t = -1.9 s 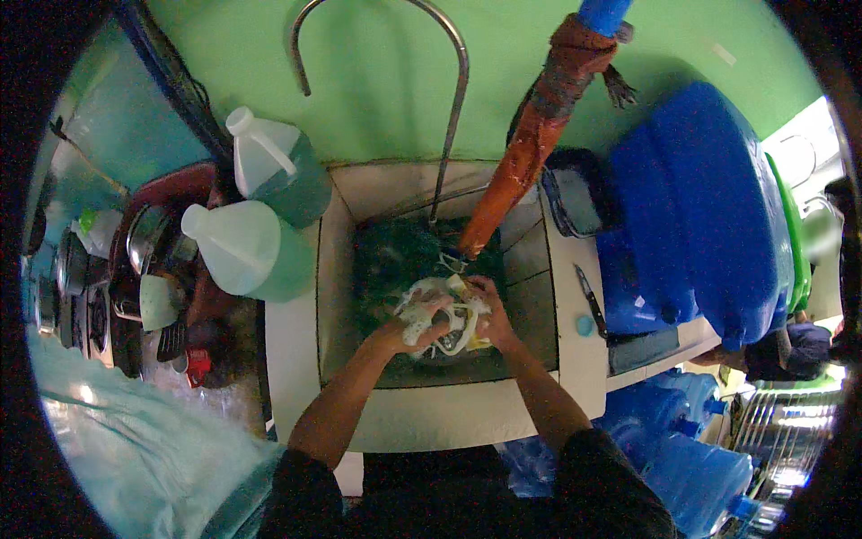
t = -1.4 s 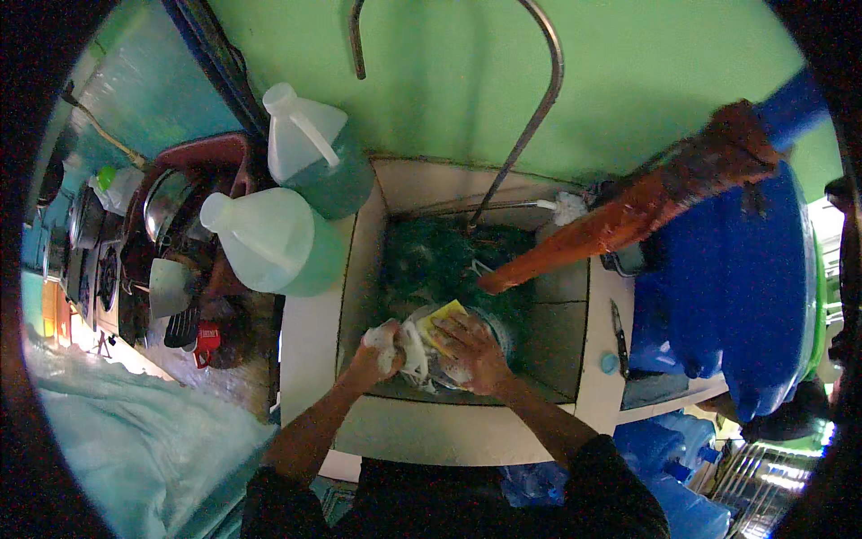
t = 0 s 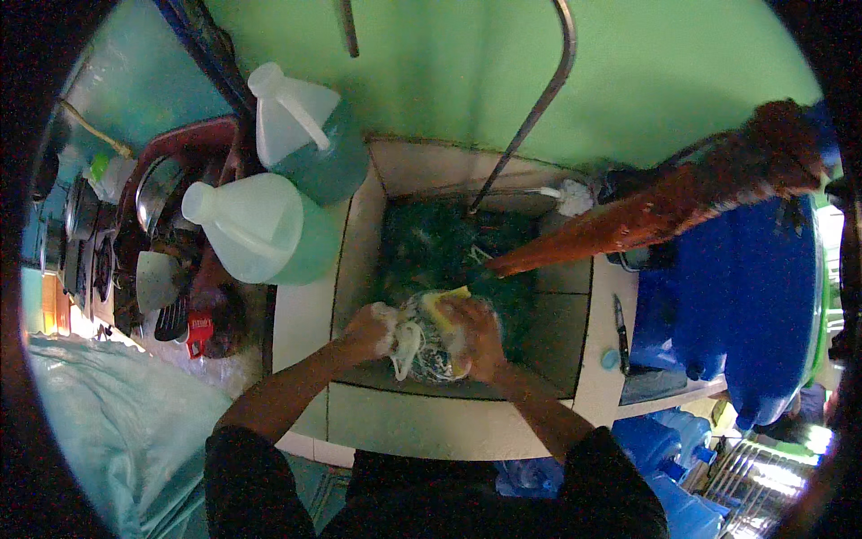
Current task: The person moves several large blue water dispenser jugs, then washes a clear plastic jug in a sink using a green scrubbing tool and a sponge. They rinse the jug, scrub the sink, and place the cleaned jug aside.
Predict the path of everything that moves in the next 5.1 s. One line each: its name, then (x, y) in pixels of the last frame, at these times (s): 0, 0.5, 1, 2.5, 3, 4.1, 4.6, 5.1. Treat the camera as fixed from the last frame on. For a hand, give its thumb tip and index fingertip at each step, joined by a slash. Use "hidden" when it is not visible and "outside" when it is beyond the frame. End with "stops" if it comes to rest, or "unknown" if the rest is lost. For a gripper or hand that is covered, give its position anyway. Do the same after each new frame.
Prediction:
clear plastic jug with teal label: (438, 338) (404, 338) (428, 324) (475, 322) (479, 329) (464, 320) (470, 328) (469, 326)
yellow sponge: (446, 310) (515, 348) (476, 313) (614, 249) (634, 228) stops
blue hose with orange cloth sleeve: (660, 205) (660, 205) (660, 205) (660, 205) (648, 175) (728, 398) (721, 496) (712, 499)
left hand: (402, 334)/(400, 324) (298, 383)/(295, 358) (391, 340)/(389, 345) (459, 289)/(447, 256) (477, 313)/(489, 285) (491, 280)/(498, 259) (492, 300)/(499, 282) (484, 293)/(497, 270)
right hand: (441, 346)/(445, 308) (517, 322)/(497, 303) (483, 326)/(478, 302) (620, 238)/(636, 223) (491, 258)/(496, 232) (494, 258)/(495, 248) (460, 274)/(472, 271) (446, 278)/(460, 279)

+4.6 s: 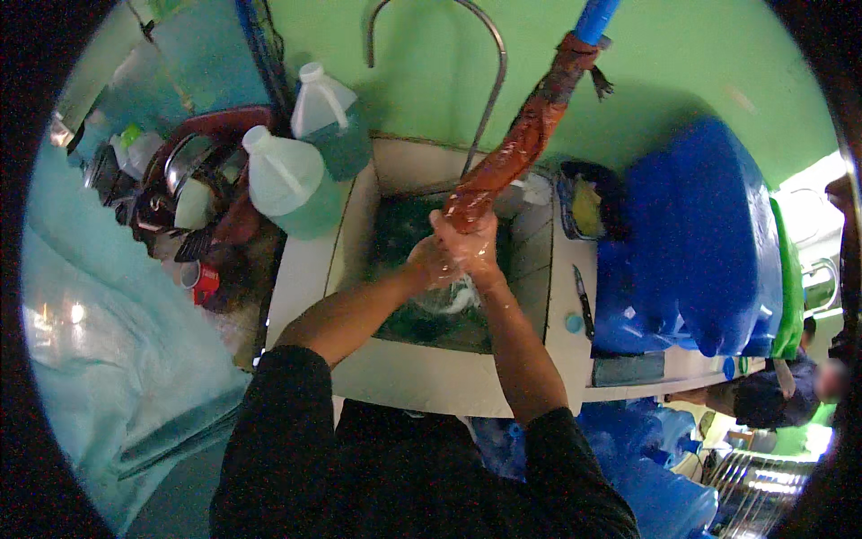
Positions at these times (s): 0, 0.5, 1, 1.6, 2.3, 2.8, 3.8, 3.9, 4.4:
clear plastic jug with teal label: (446, 288) (445, 291) (450, 284) (451, 290) (425, 274) (460, 282) (457, 295) (460, 294) (456, 282)
left hand: (465, 265)/(471, 251) (459, 264)/(470, 245) (461, 251)/(459, 231) (466, 268)/(472, 247) (465, 232)/(469, 220) (462, 272)/(468, 244) (468, 279)/(461, 250) (469, 278)/(461, 247) (477, 269)/(465, 242)
right hand: (434, 213)/(444, 213) (423, 212)/(434, 215) (424, 217)/(432, 215) (423, 210)/(435, 210) (440, 193)/(457, 174) (432, 195)/(444, 197) (440, 219)/(453, 217) (440, 218)/(452, 216) (530, 215)/(541, 207)

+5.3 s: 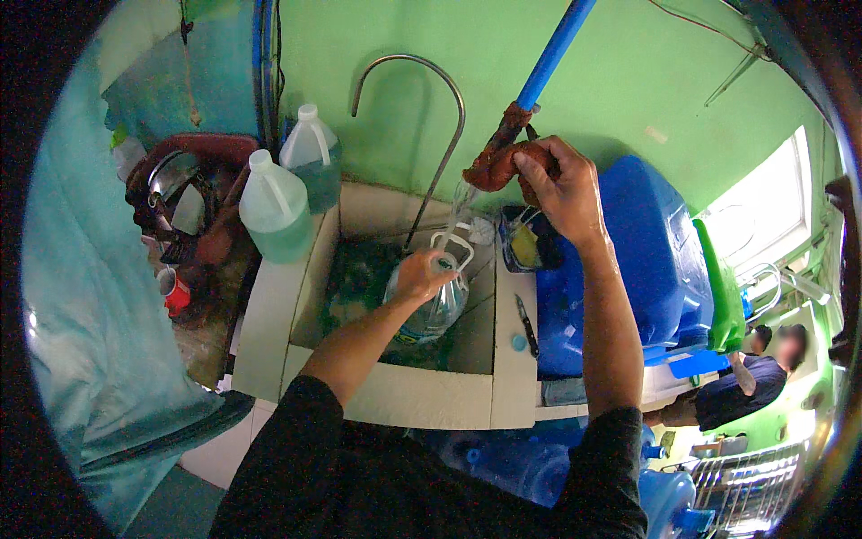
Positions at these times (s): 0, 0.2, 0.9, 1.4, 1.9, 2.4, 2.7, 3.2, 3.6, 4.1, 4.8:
clear plastic jug with teal label: (428, 299) (428, 294) (429, 281) (423, 297) (420, 308) (418, 311) (417, 312) (417, 313) (419, 310) (398, 229) (489, 281)
blue hose with orange cloth sleeve: (502, 146) (503, 144) (503, 150) (499, 152) (490, 161) (486, 162) (484, 163) (483, 167) (488, 166) (535, 110) (535, 110)
left hand: (455, 276)/(439, 255) (454, 269)/(437, 249) (460, 243)/(437, 216) (448, 271)/(431, 247) (435, 291)/(422, 270) (437, 294)/(424, 273) (439, 297)/(426, 275) (434, 297)/(421, 274) (436, 298)/(425, 276) (362, 175)/(351, 150) (411, 290)/(412, 274)
right hand: (520, 160)/(528, 158) (525, 154)/(531, 153) (525, 155)/(531, 152) (513, 174)/(518, 166) (505, 197)/(511, 184) (489, 198)/(497, 182) (480, 205)/(488, 185) (474, 212)/(480, 194) (457, 240)/(464, 221) (460, 303)/(433, 293) (558, 319)/(605, 282)

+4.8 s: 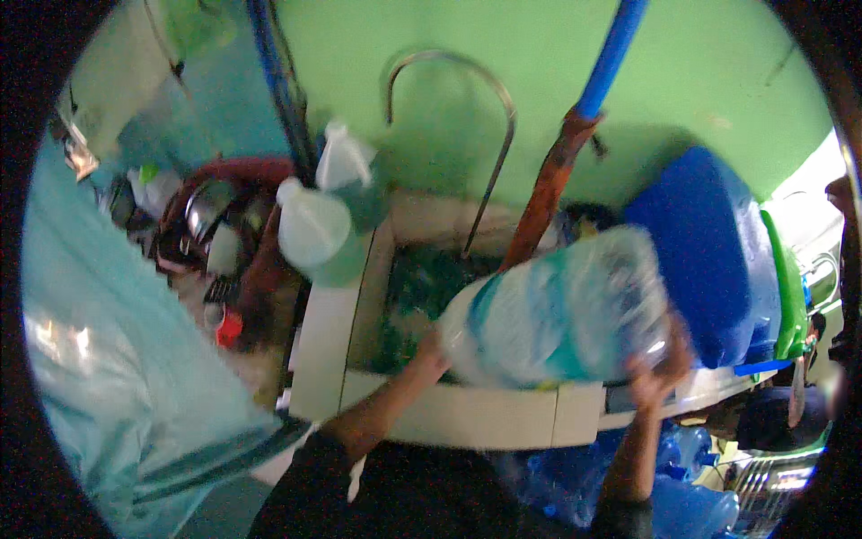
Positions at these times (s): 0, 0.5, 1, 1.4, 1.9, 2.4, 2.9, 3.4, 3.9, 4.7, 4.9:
clear plastic jug with teal label: (552, 313) (548, 296) (519, 257) (562, 260) (574, 251) (579, 246) (584, 252) (473, 298) (446, 311) (479, 311) (477, 304)
blue hose with orange cloth sleeve: (555, 175) (555, 175) (555, 175) (555, 175) (555, 175) (555, 175) (555, 175) (555, 175) (555, 181) (547, 199) (555, 198)
left hand: (470, 310)/(470, 291) (476, 309)/(480, 292) (477, 319)/(482, 304) (505, 310)/(515, 300) (506, 305)/(516, 295) (500, 309)/(510, 297) (490, 309)/(499, 297) (378, 264)/(375, 253) (464, 326)/(461, 290) (491, 295)/(491, 263) (475, 301)/(482, 270)
right hand: (626, 356)/(679, 313) (568, 363)/(624, 304) (521, 389)/(591, 296) (567, 400)/(645, 302) (580, 401)/(670, 296) (608, 336)/(683, 232) (602, 330)/(688, 205) (560, 360)/(598, 330) (502, 226)/(506, 220) (466, 270)/(478, 260) (527, 277)/(531, 271)

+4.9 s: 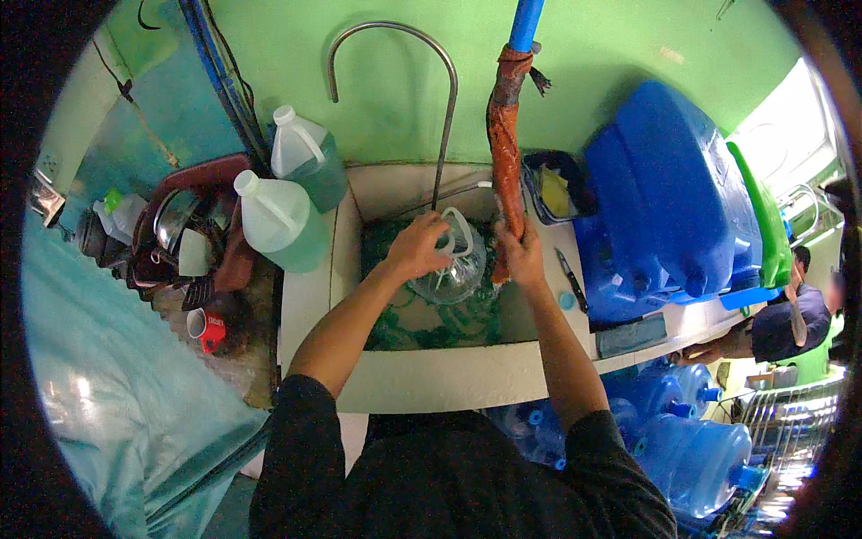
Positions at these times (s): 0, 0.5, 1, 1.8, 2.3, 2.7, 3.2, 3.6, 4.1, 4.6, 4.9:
clear plastic jug with teal label: (448, 264) (453, 266) (456, 279) (455, 275) (452, 277) (455, 271) (440, 282) (430, 281) (392, 244) (352, 279) (301, 272)
blue hose with orange cloth sleeve: (502, 141) (485, 128) (484, 132) (482, 130) (482, 131) (482, 133) (503, 112) stops
small light blue bottle cap: (566, 300) (566, 300) (566, 300) (566, 300) (566, 300) (566, 300) (566, 300) (566, 300) (566, 300) (559, 308) (499, 299)
left hand: (446, 261)/(448, 230) (453, 300)/(472, 282) (461, 269)/(462, 237) (462, 261)/(450, 219) (463, 262)/(445, 219) (466, 255)/(440, 200) (434, 272)/(434, 226) (316, 233)/(300, 197) (388, 275)/(400, 271) (359, 322)/(369, 318) (363, 308)/(373, 304)
right hand: (492, 228)/(496, 223) (479, 181)/(471, 170) (479, 191)/(471, 169) (480, 192)/(470, 173) (481, 195)/(475, 172) (470, 204)/(464, 178) (500, 261)/(498, 245) (580, 288)/(553, 278) (583, 266)/(592, 241) (552, 314)/(562, 299) (496, 305)/(504, 285)

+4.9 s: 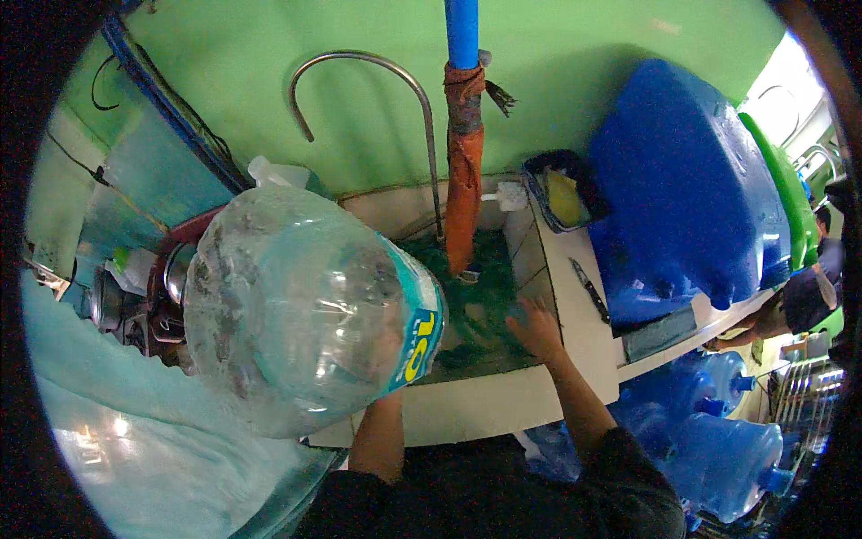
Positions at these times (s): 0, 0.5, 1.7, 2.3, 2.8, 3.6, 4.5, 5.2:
clear plastic jug with teal label: (312, 310) (319, 308) (450, 262) (391, 313) (389, 338) (624, 387) (713, 386) (735, 320)
small light blue bottle cap: (517, 315) hidden (605, 316) (461, 218) (523, 229) (694, 397) (794, 377) (781, 306)
left hand: (379, 339)/(389, 333) (391, 339)/(400, 334) (341, 315)/(350, 303) (298, 380)/(290, 379) (377, 348)/(322, 330) (661, 408)/(718, 322) (680, 412)/(712, 311) (449, 389)/(431, 360)
right hand: (513, 322)/(520, 300) (455, 266)/(448, 272) (617, 306)/(600, 297) (449, 232)/(453, 219) (506, 232)/(514, 217) (668, 423)/(675, 385) (779, 379)/(788, 368) (776, 304)/(788, 297)

